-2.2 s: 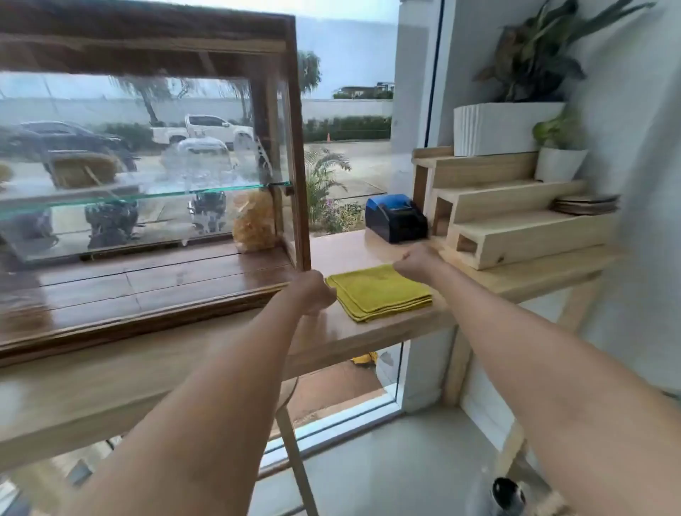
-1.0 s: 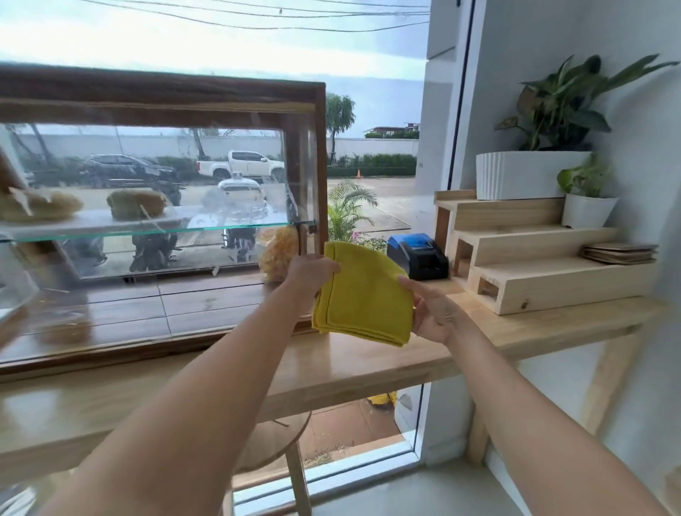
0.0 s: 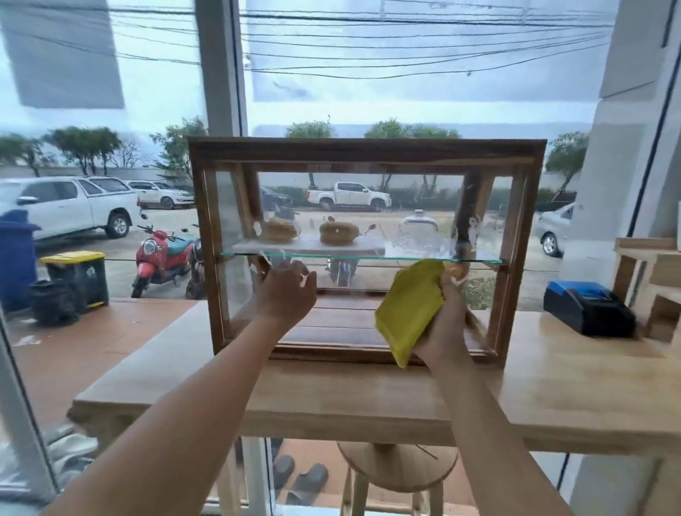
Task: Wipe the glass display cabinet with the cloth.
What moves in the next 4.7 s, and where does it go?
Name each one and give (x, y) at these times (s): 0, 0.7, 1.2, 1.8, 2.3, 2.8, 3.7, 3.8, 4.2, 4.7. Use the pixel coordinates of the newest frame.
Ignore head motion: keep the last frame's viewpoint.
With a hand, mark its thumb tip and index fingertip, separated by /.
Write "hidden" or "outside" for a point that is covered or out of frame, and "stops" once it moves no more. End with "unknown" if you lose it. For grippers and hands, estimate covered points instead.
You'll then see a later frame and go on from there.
yellow cloth: (410, 309) (366, 218) (277, 229) (266, 264) (278, 234) (294, 234) (257, 268) (251, 224) (247, 189) (324, 206)
left hand: (312, 270)/(307, 276) (217, 254)/(221, 224) (214, 248)/(219, 221) (217, 251)/(213, 215) (216, 250)/(212, 214) (214, 249)/(212, 215) (204, 251)/(209, 222) (204, 252)/(208, 220) stops
right hand: (443, 272)/(410, 275) (329, 211)/(351, 187) (254, 241)/(244, 220) (245, 274)/(235, 253) (244, 245)/(244, 216) (275, 244)/(262, 220) (235, 277)/(223, 265) (231, 241)/(220, 228) (226, 200)/(212, 174) (297, 209)/(300, 181)

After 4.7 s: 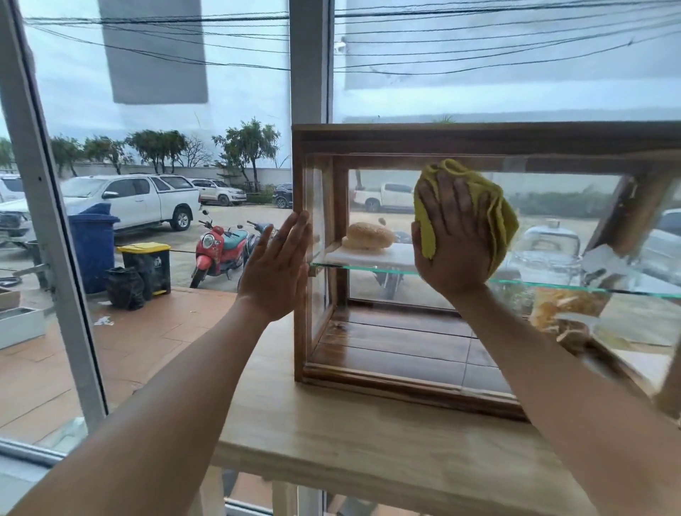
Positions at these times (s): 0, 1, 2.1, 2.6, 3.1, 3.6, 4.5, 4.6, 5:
yellow cloth: (465, 215) (414, 301) (493, 336) (549, 315) (639, 355) (569, 300) (579, 365) (643, 356) (676, 233)
left hand: (301, 262)/(303, 223) (334, 299)/(321, 238) (403, 288)/(402, 243) (488, 262)/(493, 215) (490, 261)/(494, 214) (492, 261)/(498, 213) (488, 262)/(492, 214) (490, 264)/(492, 213) (492, 263)/(485, 212)
right hand: (421, 218)/(428, 181) (393, 312)/(376, 289) (484, 326)/(467, 295) (492, 298)/(500, 262) (645, 311)/(675, 307) (567, 267)/(610, 263) (527, 373)/(516, 335) (573, 352)/(577, 309) (634, 206)/(678, 173)

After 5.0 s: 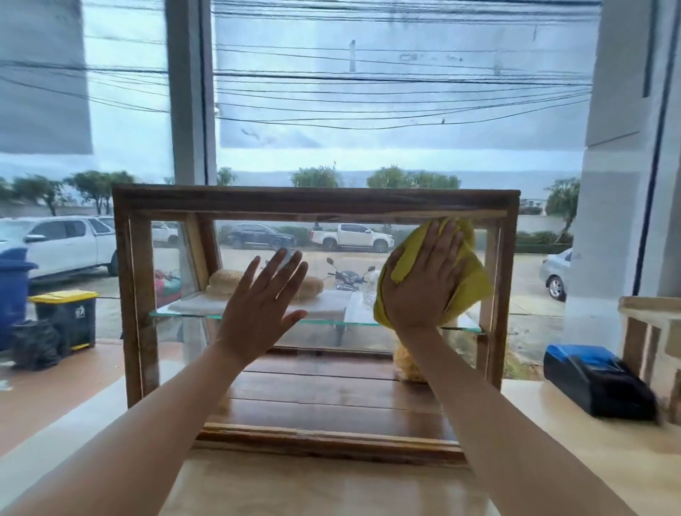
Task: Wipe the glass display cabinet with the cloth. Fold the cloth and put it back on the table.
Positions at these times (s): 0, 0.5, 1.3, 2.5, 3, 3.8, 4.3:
yellow cloth: (435, 275) (348, 312) (346, 264) (458, 452) (486, 478) outside outside
left hand: (303, 306)/(297, 260) (300, 304)/(294, 258) (298, 320)/(291, 261) (291, 327)/(298, 284) (336, 359)/(334, 317) (610, 498)/(598, 471) (564, 479)/(550, 460)
right hand: (400, 253)/(435, 227) (324, 322)/(308, 284) (319, 267)/(302, 232) (422, 439)/(455, 410) (463, 427)/(473, 430) outside/(665, 469) (617, 455)/(631, 458)

